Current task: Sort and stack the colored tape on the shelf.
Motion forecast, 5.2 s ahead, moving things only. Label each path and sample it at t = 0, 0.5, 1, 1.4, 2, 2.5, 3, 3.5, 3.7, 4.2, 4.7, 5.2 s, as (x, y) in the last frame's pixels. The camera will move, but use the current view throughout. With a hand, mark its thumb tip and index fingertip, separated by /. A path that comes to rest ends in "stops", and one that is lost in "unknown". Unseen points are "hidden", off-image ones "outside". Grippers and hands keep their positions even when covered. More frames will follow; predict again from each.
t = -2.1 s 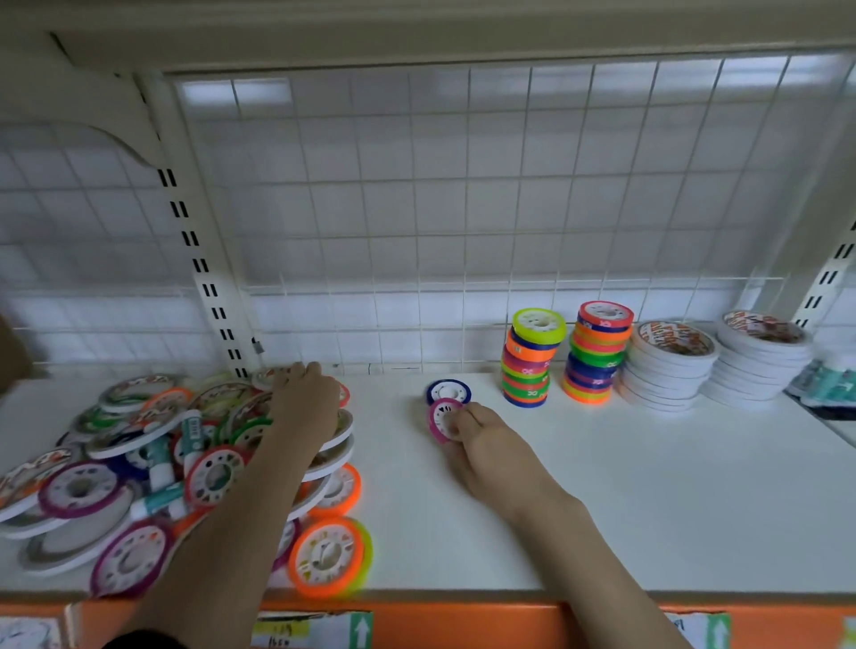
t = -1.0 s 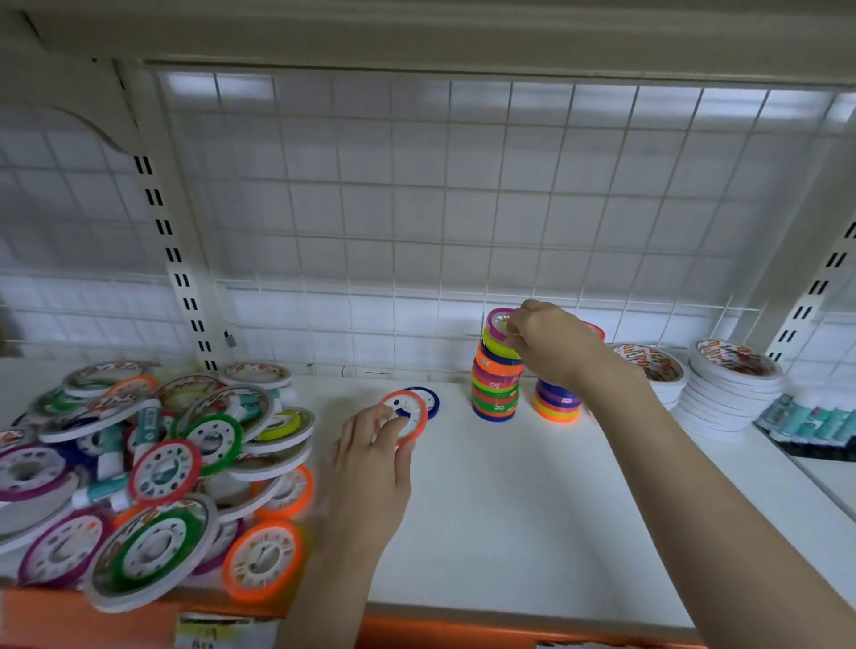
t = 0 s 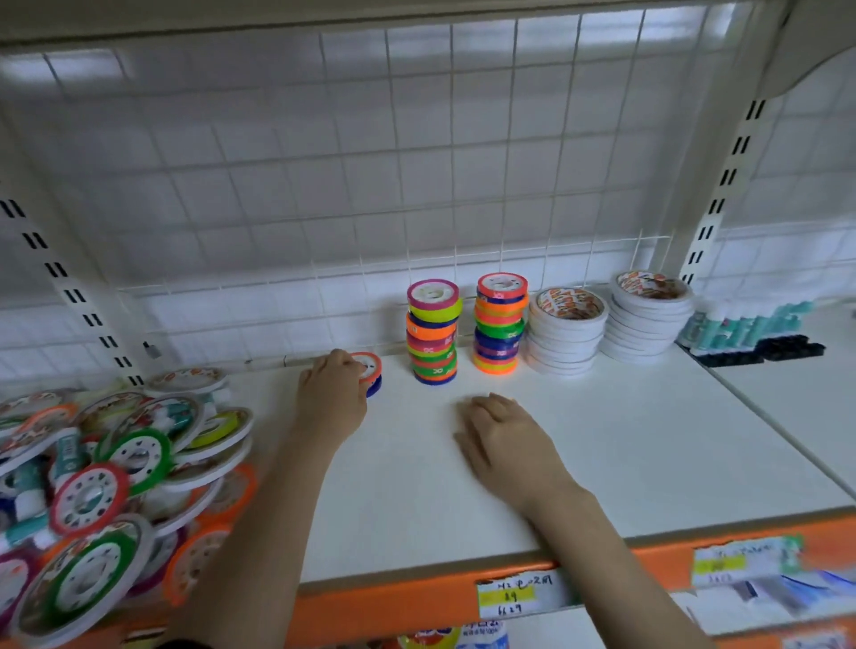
red tape roll: (88, 499) (88, 499) (88, 499) (88, 499) (86, 484) (21, 491) (243, 415) (348, 359) (359, 362) (362, 371) (356, 378) (356, 378)
green tape roll: (138, 459) (138, 459) (138, 459) (138, 459) (138, 459) (139, 462) (379, 412) (476, 415) (485, 417) (456, 415) (383, 388) (359, 365)
left hand: (359, 373)/(360, 359) (364, 390)/(363, 363) (337, 441)/(333, 411) (149, 496)/(141, 461) (100, 490)/(87, 476) (44, 514)/(20, 498) (255, 446)/(244, 426) (354, 372)/(346, 360) (362, 377)/(346, 367) (368, 387)/(351, 357) (330, 436)/(320, 418) (329, 434)/(322, 415)
right hand: (462, 434)/(471, 429) (463, 439)/(465, 445) (396, 440)/(388, 419) (263, 483)/(260, 457) (185, 489)/(183, 457) (141, 484)/(141, 450) (382, 437)/(382, 411) (481, 437)/(479, 411) (490, 438)/(487, 412) (461, 435)/(455, 407) (388, 410)/(385, 387) (362, 375)/(358, 353)

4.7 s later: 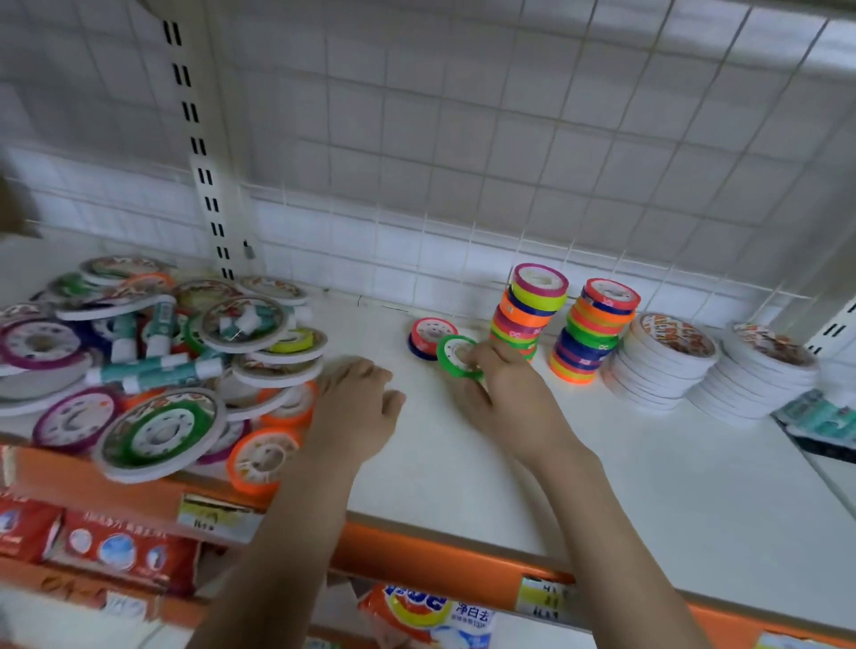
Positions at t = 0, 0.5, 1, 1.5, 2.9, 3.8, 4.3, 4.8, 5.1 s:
green tape roll: (460, 356) (434, 327) stops
white double-sided tape roll: (243, 322) (243, 322) (243, 322) (243, 322) (201, 301) (390, 312) (546, 362) (703, 319) (693, 317)
white double-sided tape roll: (288, 347) (288, 347) (288, 347) (288, 347) (278, 354) (484, 379) (648, 427) (830, 468) (854, 473)
left hand: (398, 384)/(389, 364) (396, 382)/(391, 362) (394, 382)/(390, 366) (357, 333)/(349, 311) (201, 323)/(211, 313) (396, 338)/(395, 330) (566, 393)/(549, 375) (701, 349)/(692, 335) (685, 331)/(698, 321)
right hand: (464, 378)/(465, 355) (439, 337)/(439, 315) (431, 348)/(435, 324) (422, 396)/(428, 365) (290, 350)/(291, 355) (486, 406)/(480, 406) (671, 461)/(648, 453) outside/(827, 491) outside/(853, 499)

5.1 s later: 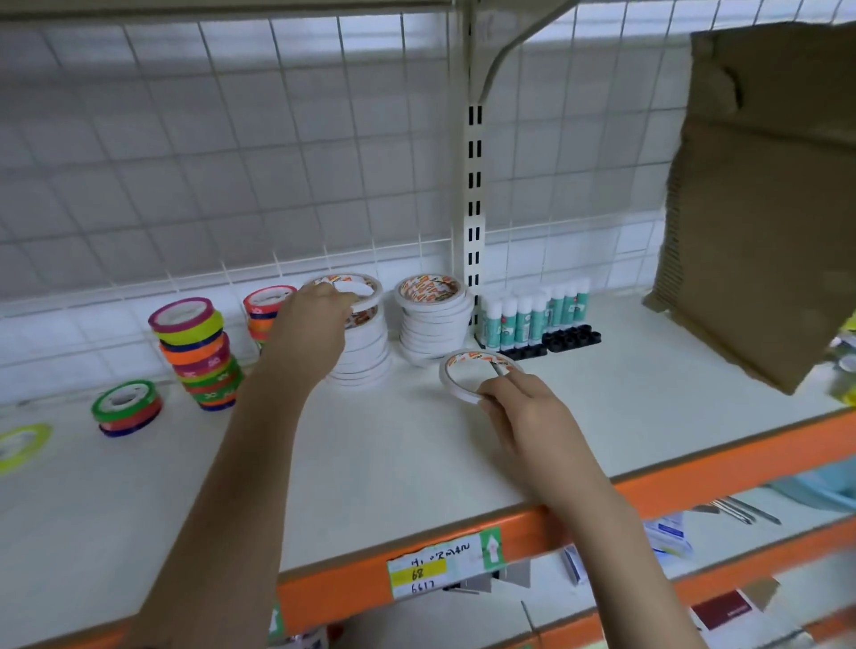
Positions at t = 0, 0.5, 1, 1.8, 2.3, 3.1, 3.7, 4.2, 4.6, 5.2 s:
white double-sided tape roll: (480, 376) (460, 375) (423, 326) (425, 283) stops
yellow tape roll: (16, 446) (16, 446) (16, 446) (16, 446) (16, 446) (16, 446) (16, 446) (25, 452) (27, 480) (27, 472)
left hand: (329, 310)/(349, 295) (335, 323)/(349, 310) (308, 414)/(293, 377) (306, 426)/(304, 403) (311, 425)/(309, 404) outside outside outside outside outside
right hand: (485, 398)/(481, 398) (463, 395)/(459, 394) (437, 349)/(430, 343) (423, 295)/(415, 283) (378, 395)/(377, 369) outside/(17, 512) outside outside/(23, 452) (8, 469)/(27, 471) outside/(30, 482)

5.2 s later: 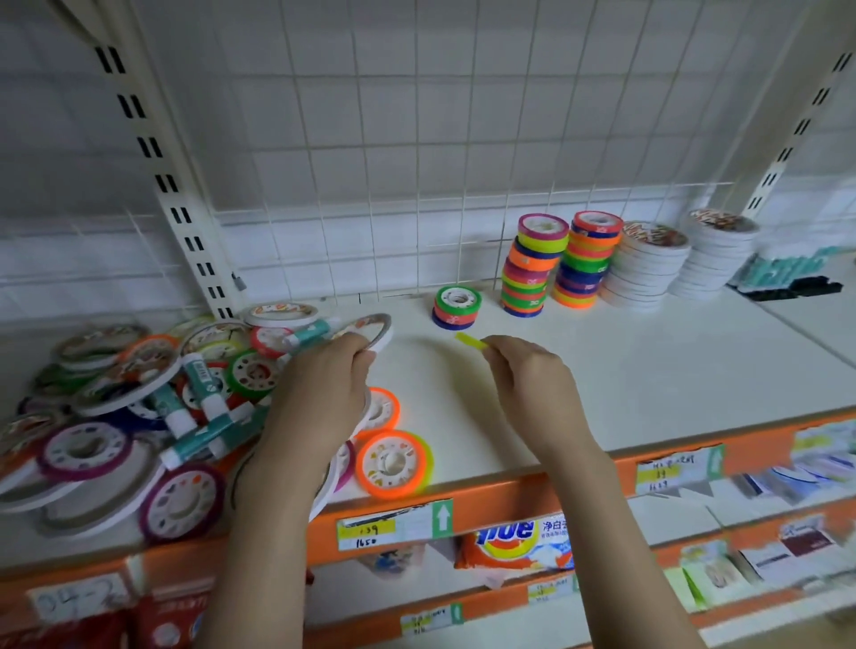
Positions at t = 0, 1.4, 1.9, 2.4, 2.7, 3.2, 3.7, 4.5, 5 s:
yellow tape roll: (475, 343) (458, 295) stops
white double-sided tape roll: (358, 337) (479, 321) (612, 325) (672, 225) (657, 229) stops
left hand: (364, 341)/(364, 341) (501, 327)/(495, 334) (643, 329)/(629, 342) (692, 238)/(677, 234) (677, 233)/(660, 233) (679, 263)/(672, 235) (547, 372)/(516, 369) (299, 349)/(292, 339) (298, 350)/(290, 362)
right hand: (489, 350)/(485, 350) (591, 336)/(582, 329) (676, 336)/(674, 338) (686, 337)/(681, 335) (689, 331)/(679, 327) (687, 344)/(682, 343) (618, 359)/(610, 359) (419, 384)/(421, 373) (413, 364)/(414, 346)

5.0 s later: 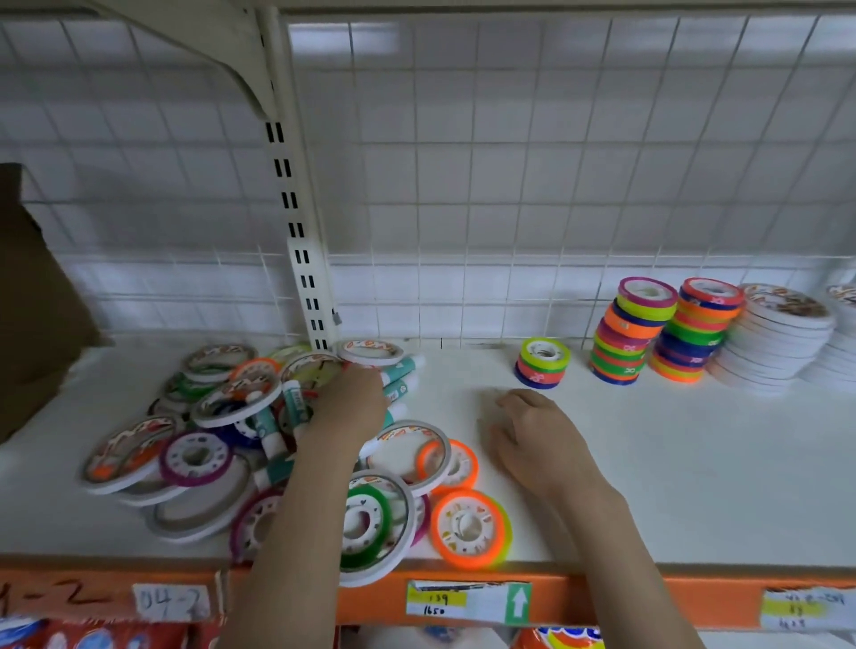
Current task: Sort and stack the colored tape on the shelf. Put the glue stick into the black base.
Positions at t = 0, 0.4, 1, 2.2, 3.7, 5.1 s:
teal and white glue stick: (400, 369) (400, 369) (402, 382) outside outside outside
teal and white glue stick: (397, 388) (397, 388) (362, 359) (746, 442) outside outside
left hand: (382, 389)/(373, 399) (355, 390)/(361, 381) (335, 399)/(343, 341) (791, 448)/(780, 395) outside outside
right hand: (494, 420)/(495, 400) (448, 373)/(443, 352) (420, 382)/(431, 369) outside outside outside

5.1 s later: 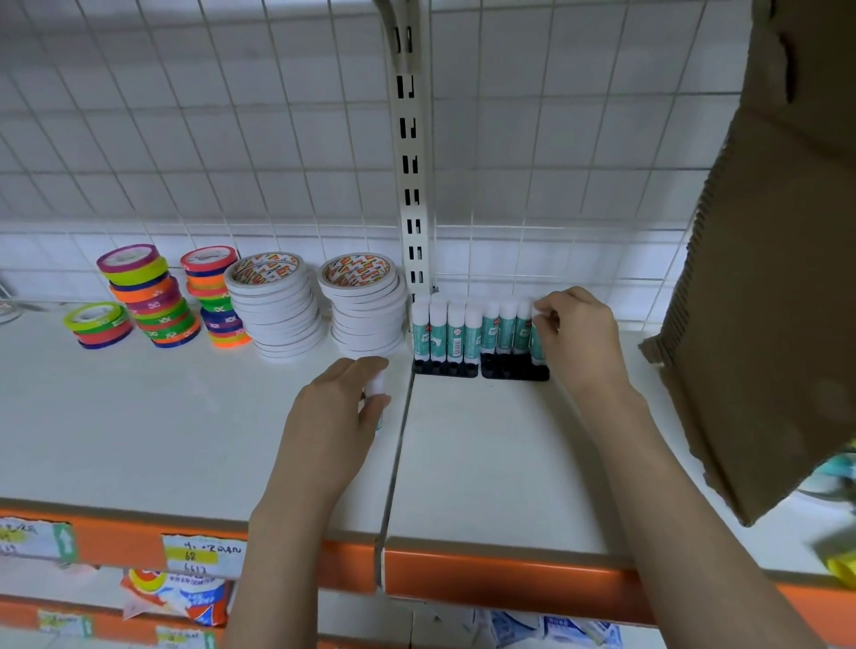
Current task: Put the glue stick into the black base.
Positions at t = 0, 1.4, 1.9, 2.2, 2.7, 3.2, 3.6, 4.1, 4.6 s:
teal and white glue stick: (376, 397) (487, 318) (517, 328) (518, 338) stops
left hand: (381, 396)/(387, 364) (498, 298)/(504, 265) (529, 309)/(527, 286) (521, 330)/(518, 304) (530, 339)/(533, 281) (462, 363)/(452, 320) (209, 422)/(224, 399) (13, 443)/(36, 419) outside
right hand: (548, 314)/(540, 307) (562, 314)/(572, 279) (581, 361)/(581, 360) (582, 360)/(582, 358) (585, 362)/(581, 353) (544, 356)/(552, 350) (315, 423)/(337, 408) (89, 443)/(130, 427) (26, 429)/(62, 416)

